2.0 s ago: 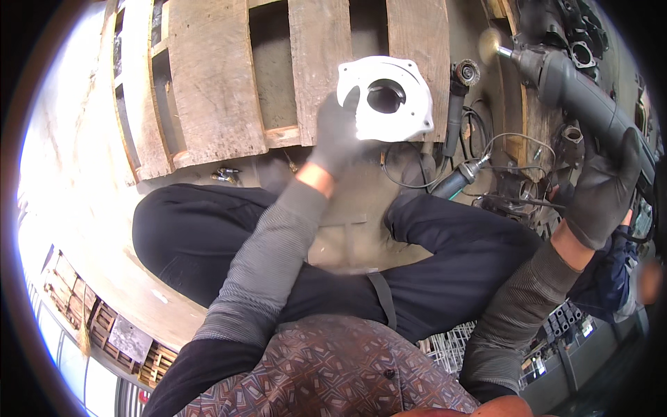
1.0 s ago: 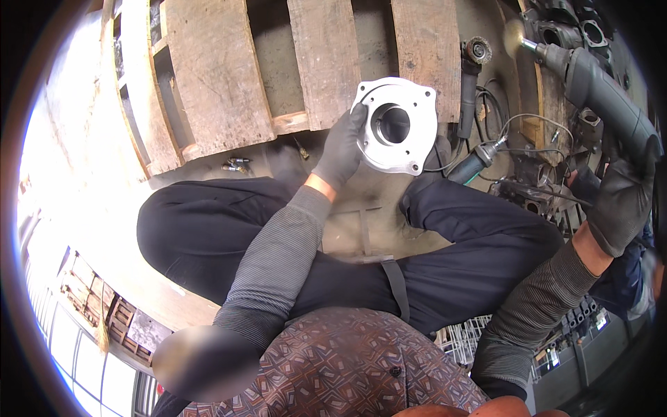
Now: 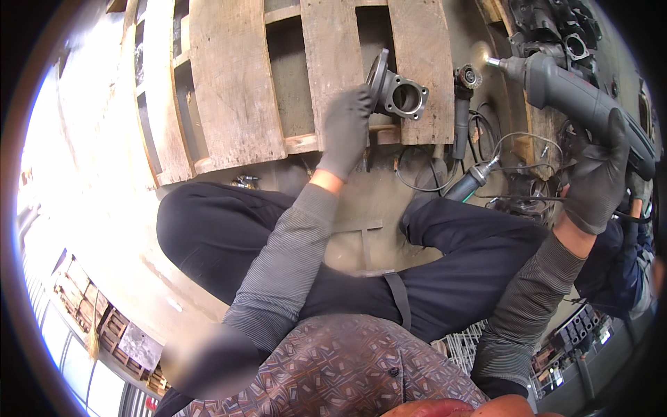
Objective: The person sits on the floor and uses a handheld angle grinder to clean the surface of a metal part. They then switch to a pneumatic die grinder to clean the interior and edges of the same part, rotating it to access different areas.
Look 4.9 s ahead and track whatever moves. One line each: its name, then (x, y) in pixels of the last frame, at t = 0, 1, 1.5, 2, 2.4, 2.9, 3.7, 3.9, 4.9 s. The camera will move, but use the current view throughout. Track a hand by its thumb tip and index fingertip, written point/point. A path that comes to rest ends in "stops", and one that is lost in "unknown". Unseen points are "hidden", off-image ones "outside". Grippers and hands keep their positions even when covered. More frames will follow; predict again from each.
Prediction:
flanged cast metal housing: (393, 92) (424, 94) (417, 97) stops
grey straight grinder with brass wire brush: (576, 97) (533, 114) (518, 107) (504, 110) (515, 112) (516, 108) (517, 108) (513, 104) (512, 105)
left hand: (367, 90)/(351, 89) (427, 109)/(402, 89) (519, 147)/(501, 78) (502, 134)/(491, 78) (514, 138)/(504, 83) (518, 134)/(503, 78) (516, 135)/(505, 80) (516, 135)/(503, 78) (511, 135)/(498, 77)
right hand: (603, 131)/(611, 107) (536, 119)/(559, 101) (520, 113)/(544, 91) (507, 111)/(537, 87) (520, 115)/(549, 90) (531, 113)/(541, 95) (528, 112)/(539, 96) (528, 110)/(542, 91) (515, 111)/(549, 85)

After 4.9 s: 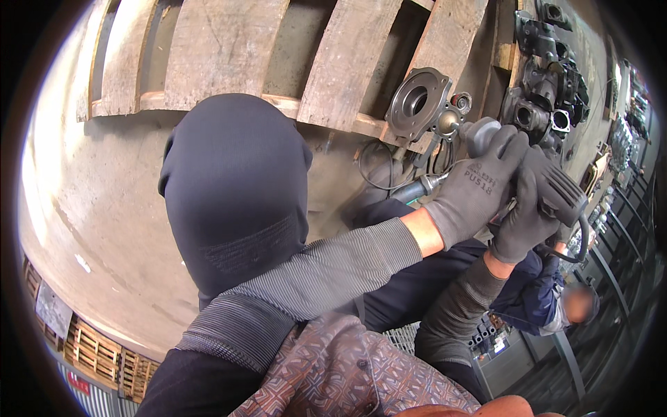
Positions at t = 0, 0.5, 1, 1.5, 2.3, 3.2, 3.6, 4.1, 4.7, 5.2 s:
flanged cast metal housing: (426, 108) (426, 108) (426, 108) (426, 108) (426, 108) (426, 108) (426, 108) (426, 108) (421, 135) (430, 157)
grey straight grinder with brass wire brush: (519, 162) (519, 163) (521, 166) (519, 161) (518, 164) (518, 165) (518, 169) (565, 207) (561, 219) (560, 208)
left hand: (507, 181)/(521, 138) (506, 179)/(519, 136) (508, 183)/(521, 139) (503, 178)/(520, 138) (506, 184)/(518, 141) (497, 181)/(514, 139) (499, 188)/(522, 145) (411, 129)/(413, 78) (405, 141)/(405, 138) (407, 147)/(416, 164)
right hand: (521, 169)/(551, 161) (520, 167)/(550, 160) (522, 173)/(552, 164) (524, 170)/(545, 159) (525, 174)/(546, 166) (513, 168)/(542, 158) (521, 180)/(551, 171) (563, 231)/(576, 225) (564, 232)/(572, 226) (554, 228)/(571, 219)

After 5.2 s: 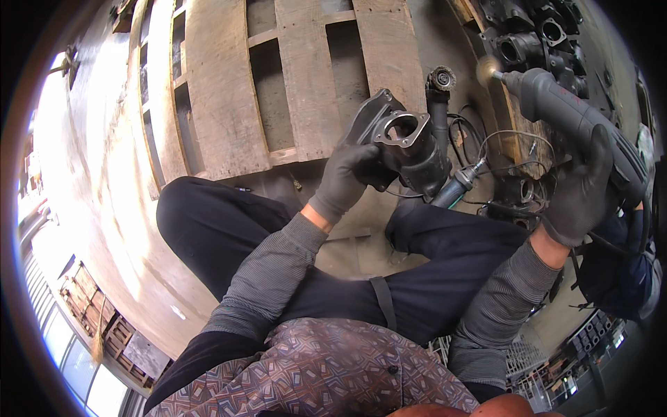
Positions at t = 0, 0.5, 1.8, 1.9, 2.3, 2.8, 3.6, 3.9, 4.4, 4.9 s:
flanged cast metal housing: (400, 144) (390, 157) (388, 99) (395, 102) (391, 103) (382, 107) stops
grey straight grinder with brass wire brush: (575, 118) (559, 108) (546, 115) (539, 109) (491, 105) (472, 95) (469, 104) (462, 101) (462, 99) (461, 106)
left hand: (365, 146)/(390, 157) (373, 123)/(384, 134) (374, 80)/(370, 94) (377, 79)/(373, 95) (358, 90)/(361, 92) (464, 136)/(430, 74) (461, 127)/(433, 74) (454, 128)/(427, 76) (454, 128)/(430, 76) (440, 124)/(425, 83)
right hand: (584, 151)/(596, 123) (579, 138)/(579, 113) (562, 124)/(573, 111) (549, 114)/(573, 103) (486, 110)/(515, 90) (460, 103)/(491, 75) (468, 109)/(498, 78) (457, 107)/(493, 75) (461, 106)/(494, 75) (446, 110)/(476, 81)

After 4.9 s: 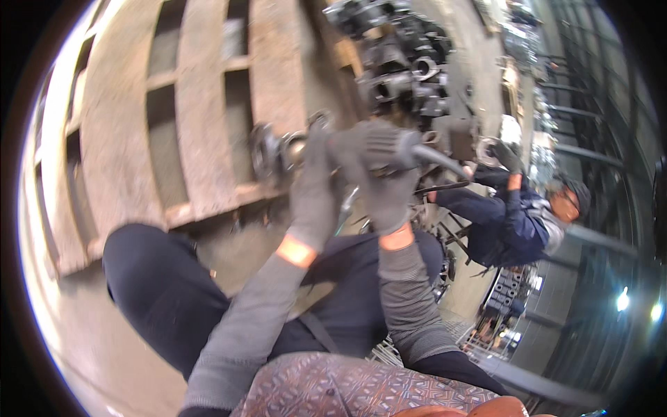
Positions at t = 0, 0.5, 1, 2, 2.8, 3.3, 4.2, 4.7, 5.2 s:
grey straight grinder with brass wire brush: (360, 148) (362, 143) (370, 141) (376, 142) (364, 138) stops
left hand: (338, 165)/(324, 131) (344, 166)/(326, 126) (357, 169)/(333, 127) (368, 172)/(344, 131) (352, 170)/(327, 129) (353, 168)/(328, 126) (344, 164)/(322, 124) (349, 167)/(330, 126) (349, 167)/(334, 125)
right hand: (352, 154)/(376, 129) (344, 155)/(362, 132) (369, 147)/(395, 119) (388, 150)/(395, 133) (362, 147)/(389, 115) (369, 149)/(402, 117) (359, 143)/(388, 114) (372, 142)/(386, 124) (378, 147)/(405, 120)

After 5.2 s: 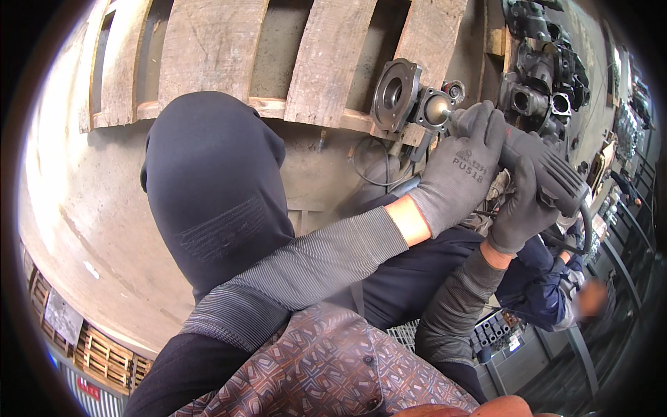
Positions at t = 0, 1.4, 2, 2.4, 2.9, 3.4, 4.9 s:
right hand: (519, 162)/(551, 154) (520, 164)/(542, 155) (519, 157)/(541, 149) (518, 163)/(540, 153) (522, 167)/(544, 157) (523, 159)/(538, 148) (510, 150)/(549, 137)

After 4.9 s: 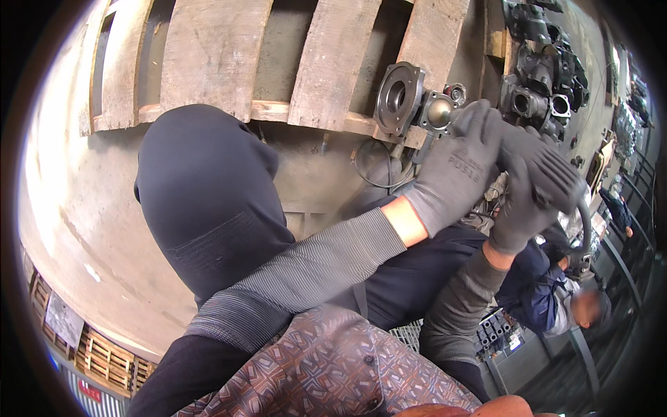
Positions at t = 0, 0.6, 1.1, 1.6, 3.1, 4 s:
grey straight grinder with brass wire brush: (513, 145) (511, 147) (510, 145) (502, 143) (546, 221) (541, 179)
left hand: (480, 161)/(484, 113) (486, 161)/(490, 117) (479, 155)/(486, 113) (478, 152)/(482, 113) (548, 190)/(552, 201) (556, 184)/(546, 174)
right hand: (512, 155)/(549, 141) (515, 158)/(547, 145) (513, 156)/(547, 146) (510, 152)/(541, 141) (531, 243)/(572, 231) (507, 274)/(524, 249)

